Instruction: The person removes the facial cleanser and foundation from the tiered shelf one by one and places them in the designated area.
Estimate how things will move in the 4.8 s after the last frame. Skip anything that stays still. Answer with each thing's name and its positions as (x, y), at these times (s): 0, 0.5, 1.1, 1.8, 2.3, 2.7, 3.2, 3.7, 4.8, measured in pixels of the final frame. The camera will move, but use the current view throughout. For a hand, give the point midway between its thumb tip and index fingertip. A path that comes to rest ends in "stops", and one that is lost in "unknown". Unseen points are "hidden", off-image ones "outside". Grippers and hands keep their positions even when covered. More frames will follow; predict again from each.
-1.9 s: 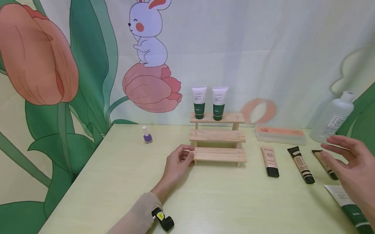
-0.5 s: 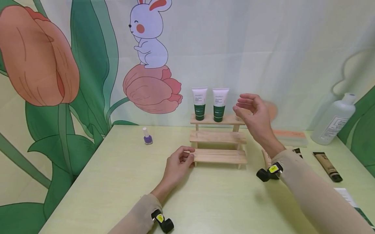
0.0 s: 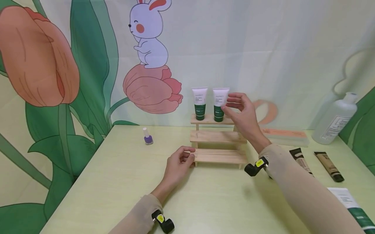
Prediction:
white and green facial cleanser tube: (220, 105) (220, 105) (221, 103) (226, 100) (238, 99) (253, 97) (276, 96) (299, 99) (333, 138)
right hand: (222, 102) (219, 104) (220, 102) (225, 100) (235, 98) (249, 97) (270, 96) (291, 100) (322, 134)

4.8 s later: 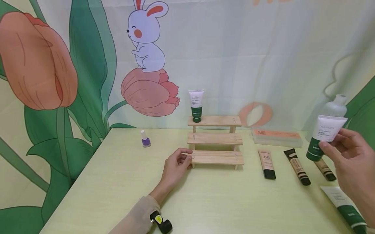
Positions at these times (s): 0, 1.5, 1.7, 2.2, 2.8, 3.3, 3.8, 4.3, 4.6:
white and green facial cleanser tube: (323, 138) (321, 196) (320, 201) (312, 204) (311, 204) (311, 207) (307, 202) stops
right hand: (313, 135) (313, 183) (313, 187) (305, 190) (304, 190) (305, 191) (309, 188) (310, 174) (297, 155)

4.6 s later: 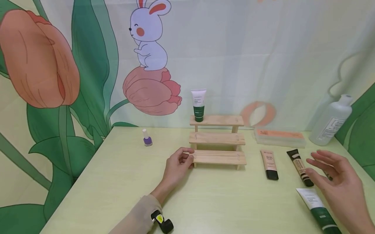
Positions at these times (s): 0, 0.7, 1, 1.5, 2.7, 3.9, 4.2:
right hand: (300, 156) (269, 120) (255, 111) (236, 105) (203, 103) (201, 106) (207, 105)

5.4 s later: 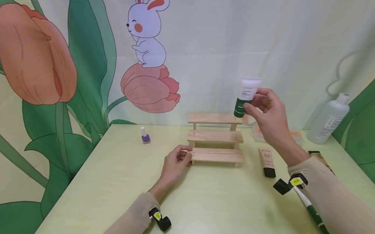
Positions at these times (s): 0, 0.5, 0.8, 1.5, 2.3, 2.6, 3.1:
white and green facial cleanser tube: (246, 98) (258, 109) (267, 125) (277, 163) (278, 192) (276, 196) (274, 202)
right hand: (242, 101) (254, 111) (262, 126) (272, 159) (272, 181) (271, 184) (269, 188)

